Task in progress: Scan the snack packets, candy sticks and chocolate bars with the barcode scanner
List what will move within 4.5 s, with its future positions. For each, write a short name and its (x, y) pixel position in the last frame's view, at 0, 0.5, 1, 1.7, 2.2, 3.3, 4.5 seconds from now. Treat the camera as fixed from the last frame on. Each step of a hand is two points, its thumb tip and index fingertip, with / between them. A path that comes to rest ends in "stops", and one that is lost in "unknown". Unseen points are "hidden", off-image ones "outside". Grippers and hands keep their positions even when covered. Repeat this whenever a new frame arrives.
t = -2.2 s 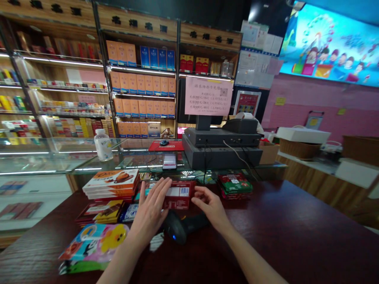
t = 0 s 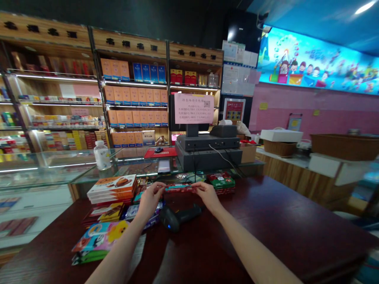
red and teal snack packet: (179, 189) (187, 187) (204, 179) (223, 175) (223, 176) (219, 176) (219, 176)
red and teal snack packet: (140, 196) (140, 196) (140, 196) (140, 196) (140, 196) (140, 196) (153, 192)
left hand: (165, 188)/(166, 188) (173, 187)/(174, 186) (193, 187)/(193, 175) (211, 183)/(214, 170) (211, 185)/(212, 172) (189, 188)/(194, 177) (145, 198)/(150, 197)
right hand: (192, 188)/(191, 187) (201, 185)/(196, 183) (215, 180)/(211, 176) (232, 170)/(227, 172) (230, 171)/(226, 174) (224, 176)/(221, 173) (163, 192)/(159, 189)

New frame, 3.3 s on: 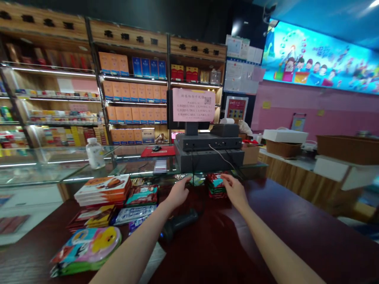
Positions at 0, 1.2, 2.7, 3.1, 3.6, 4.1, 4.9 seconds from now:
red and teal snack packet: (143, 195) (148, 194) (159, 195) (164, 185) (167, 184) (168, 186) (169, 192)
left hand: (185, 191)/(192, 179) (137, 201)/(143, 200) (144, 197)/(150, 195) (148, 190)/(154, 183) (151, 195)/(154, 182) (152, 201)/(155, 183) (149, 197)/(154, 191)
right hand: (224, 179)/(220, 176) (158, 195)/(154, 191) (169, 197)/(165, 195) (174, 192)/(170, 186) (182, 195)/(176, 184) (183, 197)/(177, 186) (186, 194)/(180, 192)

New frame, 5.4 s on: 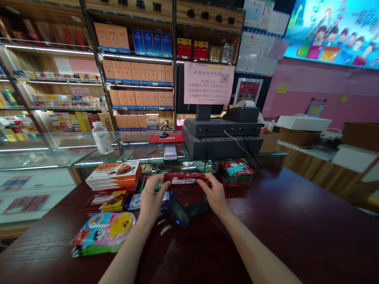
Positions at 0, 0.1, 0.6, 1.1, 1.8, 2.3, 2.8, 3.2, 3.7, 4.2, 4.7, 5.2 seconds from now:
black barcode scanner: (185, 213) (185, 213) (185, 213) (185, 213) (185, 213) (185, 213) (185, 213) (185, 213) (186, 211) (193, 191) stops
red and teal snack packet: (184, 178) (183, 181) (182, 183) (178, 180) (178, 180) (175, 181) (169, 178) (165, 177) stops
left hand: (168, 181)/(167, 180) (168, 181)/(168, 180) (167, 181)/(164, 167) (166, 181)/(164, 168) (170, 190)/(165, 166) (166, 190)/(167, 168) (162, 189)/(160, 168) (156, 188)/(156, 167) (154, 188)/(154, 167) (155, 188)/(156, 167) stops
right hand: (198, 179)/(199, 180) (198, 179)/(198, 179) (197, 180)/(194, 176) (190, 193)/(191, 169) (191, 191)/(191, 169) (189, 192)/(187, 171) (193, 192)/(187, 178) (200, 209)/(194, 193) (200, 215)/(188, 198) (199, 200)/(195, 182) (199, 202)/(193, 185) (198, 203)/(194, 187)

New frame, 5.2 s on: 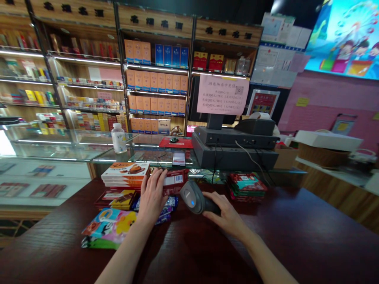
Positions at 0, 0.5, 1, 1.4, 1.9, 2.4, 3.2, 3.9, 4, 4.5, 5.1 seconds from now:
black barcode scanner: (198, 200) (199, 201) (192, 218) (190, 220) stops
red and teal snack packet: (172, 182) (172, 182) (173, 182) (174, 181) (182, 184) (189, 188) (194, 187) (192, 186) (192, 187) (192, 187) (194, 181)
left hand: (163, 191)/(167, 171) (163, 192)/(167, 171) (164, 192)/(166, 170) (165, 192)/(167, 170) (171, 192)/(175, 171) (176, 195)/(182, 173) (177, 185)/(175, 179) (173, 186)/(174, 185) (173, 187)/(174, 185) (174, 188)/(176, 187) (173, 191)/(178, 178)
right hand: (204, 212)/(200, 195) (204, 213)/(201, 196) (207, 227)/(193, 206) (200, 232)/(193, 209) (204, 191)/(202, 180) (203, 189)/(203, 191) (207, 188)/(207, 189) (209, 190)/(206, 187) (209, 190)/(206, 187) (211, 191)/(207, 185) (208, 197)/(208, 180)

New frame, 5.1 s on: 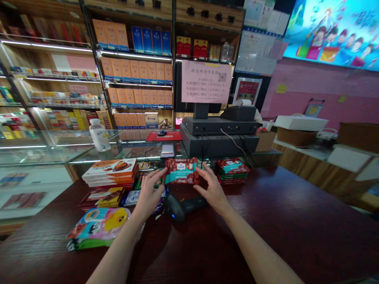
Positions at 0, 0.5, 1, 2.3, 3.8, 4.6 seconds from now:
red and teal snack packet: (181, 171) (183, 171) (192, 166) (231, 165) stops
left hand: (162, 183)/(166, 170) (166, 189)/(171, 171) (174, 183)/(182, 165) (220, 172)/(225, 161) (180, 176)/(190, 165) (140, 185)/(153, 179)
right hand: (196, 185)/(195, 169) (199, 182)/(197, 168) (209, 178)/(205, 163) (247, 172)/(241, 159) (231, 175)/(220, 162) (180, 181)/(169, 174)

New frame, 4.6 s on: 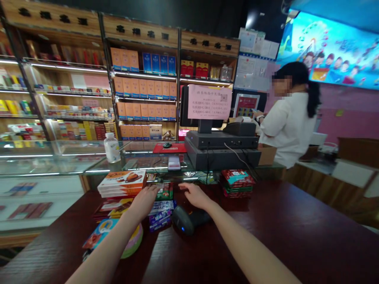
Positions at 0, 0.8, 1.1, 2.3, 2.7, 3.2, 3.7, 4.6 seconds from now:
red and green snack packet: (162, 192) (166, 191) (171, 191) (183, 179) (185, 179) (184, 180) (187, 180) (186, 188)
left hand: (150, 197)/(161, 190) (153, 202)/(163, 191) (155, 201)/(163, 192) (170, 190)/(173, 179) (172, 192)/(174, 181) (170, 194)/(173, 182) (170, 194)/(175, 184) (170, 190)/(169, 189)

